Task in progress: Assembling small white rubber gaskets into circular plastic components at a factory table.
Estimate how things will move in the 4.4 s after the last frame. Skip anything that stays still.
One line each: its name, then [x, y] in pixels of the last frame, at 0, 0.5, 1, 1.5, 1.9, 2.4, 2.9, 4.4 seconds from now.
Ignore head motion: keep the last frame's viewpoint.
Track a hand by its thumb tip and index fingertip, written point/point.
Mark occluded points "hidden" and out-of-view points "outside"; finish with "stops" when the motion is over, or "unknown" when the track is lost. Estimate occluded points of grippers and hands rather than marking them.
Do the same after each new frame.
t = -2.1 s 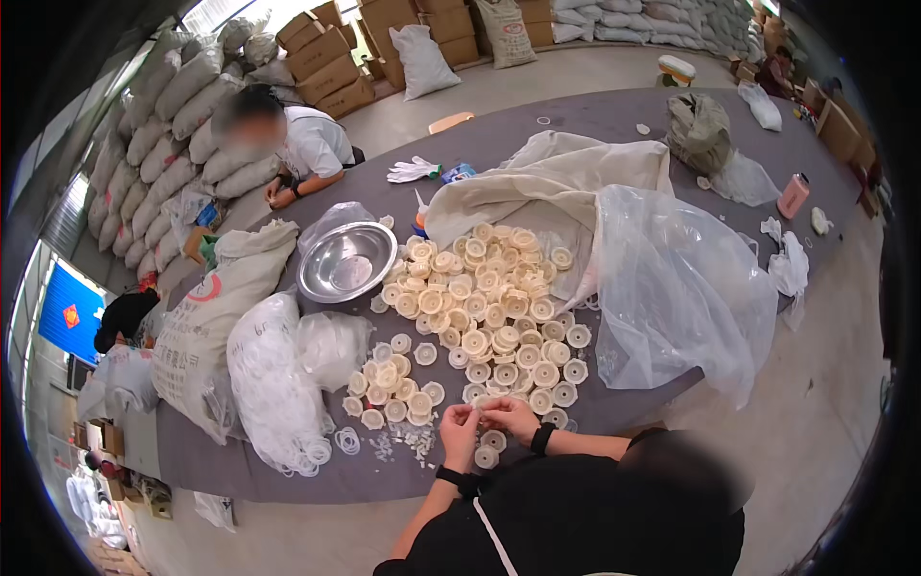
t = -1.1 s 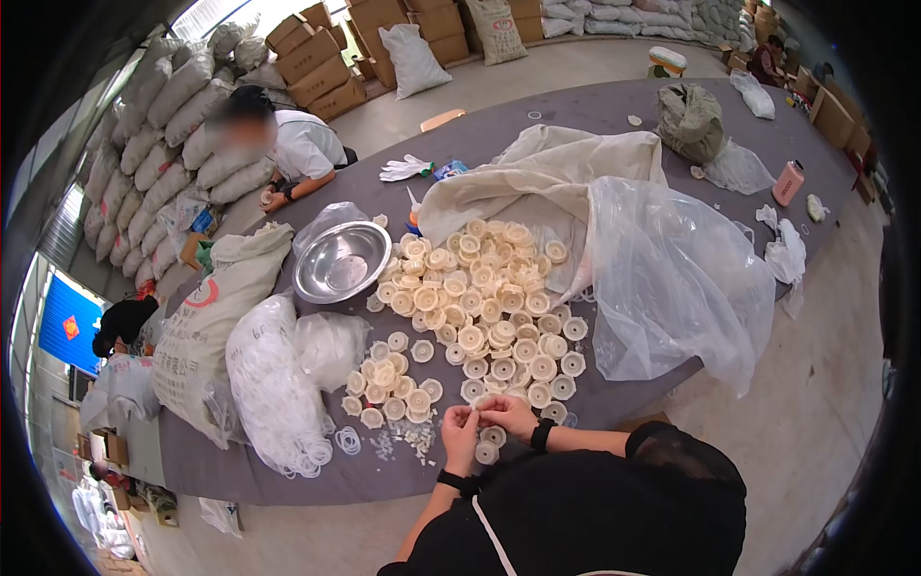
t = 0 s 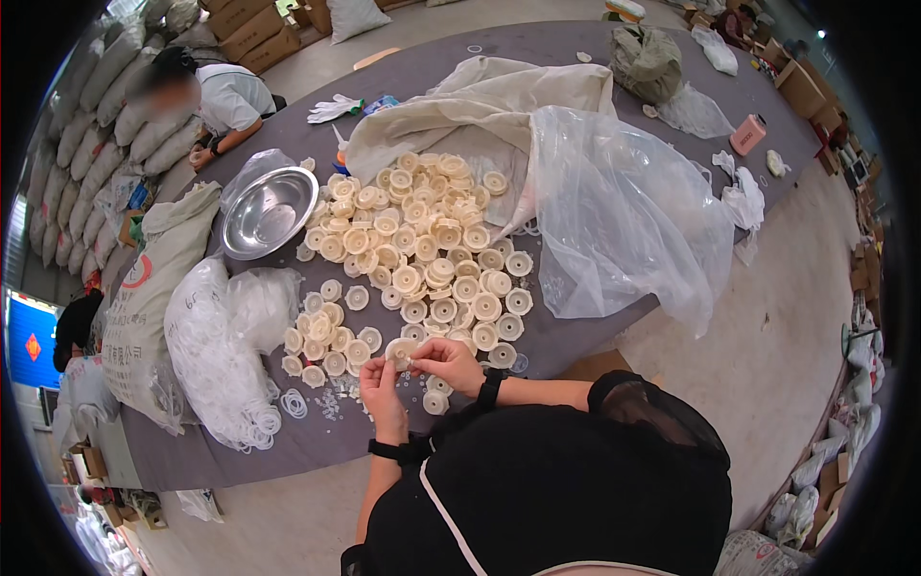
cream round plastic cap: [401, 351] [417, 354] [416, 368] [417, 362] [421, 358] [420, 362] [419, 363] [424, 375]
left hand: [388, 363]/[384, 361] [406, 367]/[399, 365] [404, 378]/[398, 375] [411, 369]/[401, 368] [413, 364]/[405, 364] [413, 370]/[410, 370] [412, 374]/[408, 372] [415, 387]/[409, 384]
right hand: [418, 362]/[415, 358] [424, 362]/[427, 341] [422, 375]/[416, 359] [423, 372]/[417, 352] [425, 367]/[419, 344] [424, 374]/[419, 369] [426, 371]/[419, 368] [427, 382]/[424, 368]

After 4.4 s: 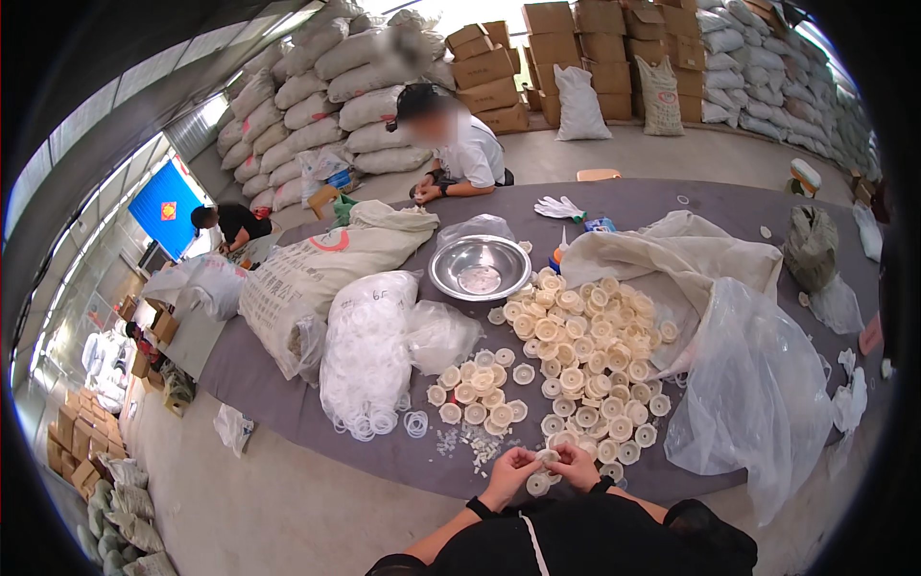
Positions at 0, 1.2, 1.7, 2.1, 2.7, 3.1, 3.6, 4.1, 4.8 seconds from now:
cream round plastic cap: [548, 458] [564, 446] [563, 445] [558, 451] [533, 481] stops
left hand: [538, 462]/[534, 458] [431, 452]/[429, 451] [443, 458]/[440, 457] [452, 467]/[449, 467] [524, 469]/[528, 468] [522, 476]/[527, 475] [518, 471]/[525, 473] stops
right hand: [548, 464]/[550, 454] [566, 448]/[565, 441] [564, 445]/[562, 439] [557, 455]/[556, 448] [535, 480]/[534, 472] stops

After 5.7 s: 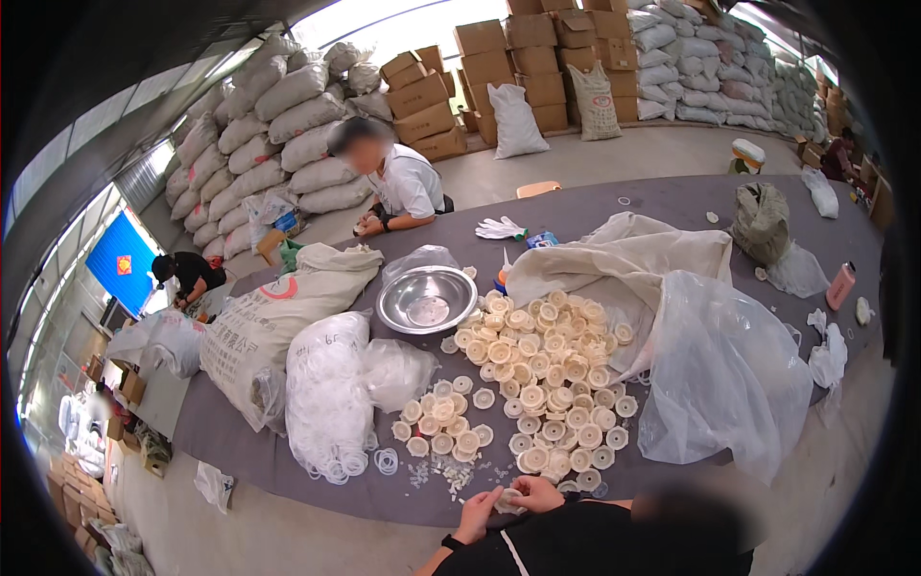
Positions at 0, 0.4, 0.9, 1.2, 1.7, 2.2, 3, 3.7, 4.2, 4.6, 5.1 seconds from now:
small white rubber gasket: hidden hidden hidden hidden hidden hidden [426, 469] [513, 479] [524, 479] [533, 476] [529, 473]
left hand: [497, 489]/[502, 495] [503, 490]/[501, 492] [503, 491]/[502, 493] [508, 492]/[513, 494] [505, 493]/[507, 490] [489, 487]/[490, 487] [426, 474]/[423, 471] [508, 484]/[501, 462] [435, 475]/[432, 475] [416, 473]/[411, 471] [418, 476]/[413, 472]
right hand: [507, 502]/[510, 495] [506, 496]/[509, 489] [505, 496]/[508, 489] [511, 499]/[516, 490] [509, 498]/[513, 492] [513, 486]/[513, 486] [525, 479]/[522, 483] [520, 478]/[517, 483] [526, 479]/[524, 482] [533, 477]/[532, 475] [531, 473]/[527, 474]

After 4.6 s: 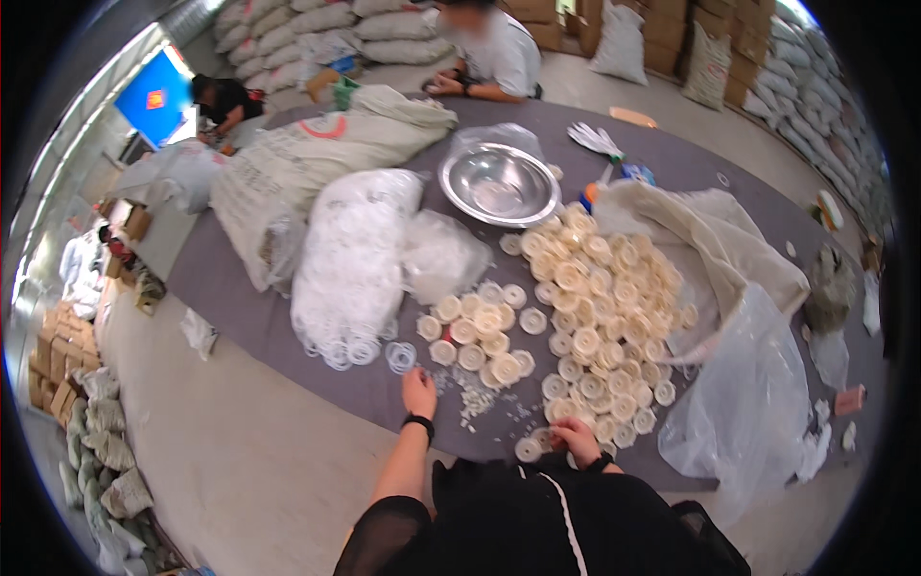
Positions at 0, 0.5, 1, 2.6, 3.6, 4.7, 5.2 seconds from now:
cream round plastic cap: [528, 449] [528, 449] [528, 449] [528, 449] [532, 417] [538, 435] [547, 441]
left hand: [427, 378]/[422, 374] [428, 383]/[425, 376] [536, 432]/[534, 427] [531, 430]/[534, 416] [536, 429]/[536, 403] [527, 440]/[534, 430] [536, 446]/[545, 434]

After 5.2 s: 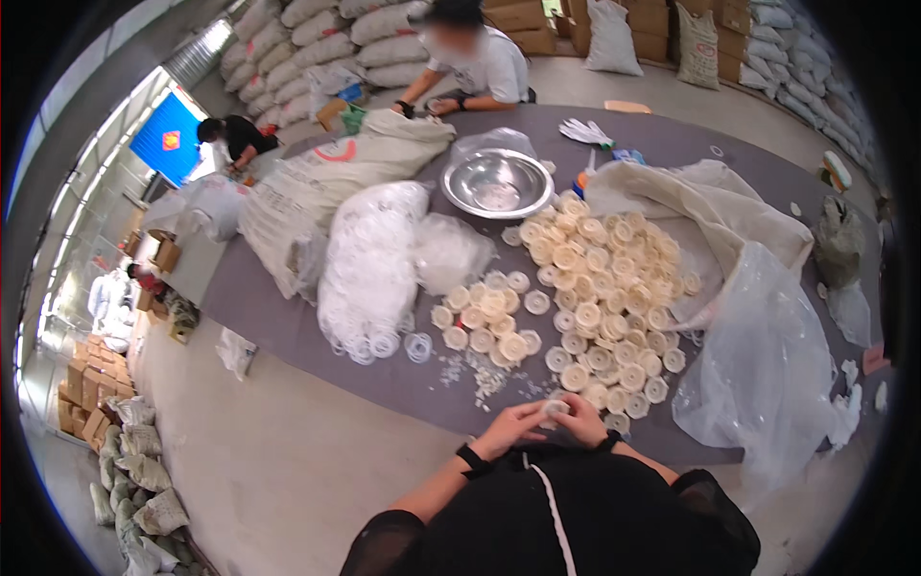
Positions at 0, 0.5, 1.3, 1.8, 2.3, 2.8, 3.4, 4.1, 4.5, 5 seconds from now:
cream round plastic cap: [554, 410] [576, 392] [563, 404] [549, 421] [548, 424] [551, 417] [542, 423] [541, 424] [544, 417] hidden
left hand: [543, 415]/[553, 404] [444, 387]/[442, 387] [457, 380]/[455, 377] [543, 415]/[546, 412] [540, 419]/[544, 416] [539, 411]/[547, 411] [536, 408]/[543, 411] [535, 409]/[537, 414] [537, 411]/[541, 411] [470, 352]/[471, 353]
right hand: [552, 415]/[553, 406] [578, 392]/[571, 386] [563, 404]/[563, 398] [553, 426]/[552, 416] [552, 428]/[552, 417] [554, 421]/[552, 411] [546, 427]/[547, 417] [543, 425]/[548, 414] [543, 420]/[548, 409] [556, 407]/[554, 406]

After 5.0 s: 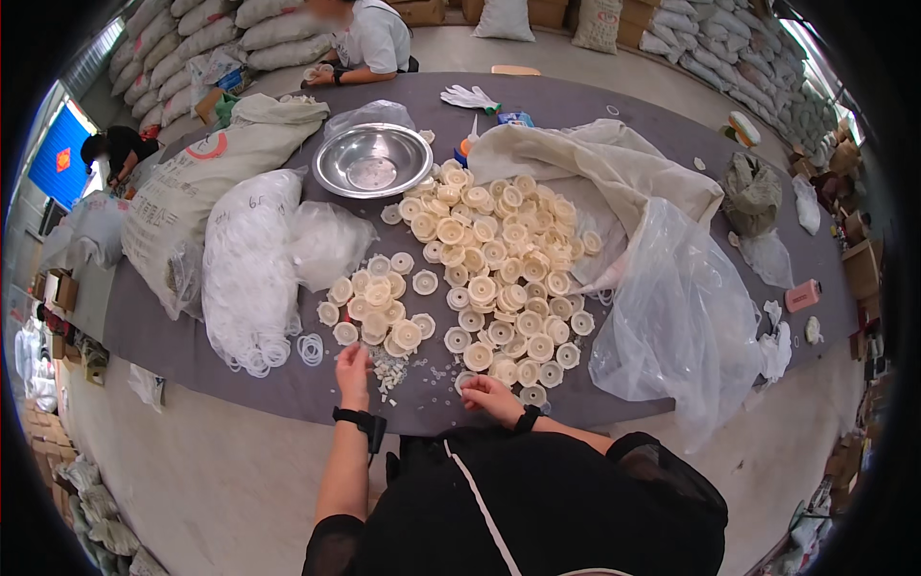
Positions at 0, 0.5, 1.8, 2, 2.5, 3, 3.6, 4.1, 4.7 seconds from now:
small white rubber gasket: hidden hidden hidden [464, 365] [479, 380] [479, 382] [479, 382] [484, 378] [459, 385]
left hand: [364, 348]/[365, 348] [445, 356]/[442, 342] [452, 362]/[446, 358] [463, 361]/[456, 362] [457, 395]/[450, 383] [406, 403]/[388, 390] [339, 362]/[334, 359] [322, 336]/[319, 328] [450, 384]/[452, 378]
right hand: [465, 391]/[463, 390] [472, 385]/[469, 387] [477, 379]/[474, 383] [479, 376]/[475, 381] [479, 377]/[476, 379] [482, 379]/[477, 381] [485, 381]/[478, 381] [487, 378]/[482, 378] [466, 385]/[463, 385]

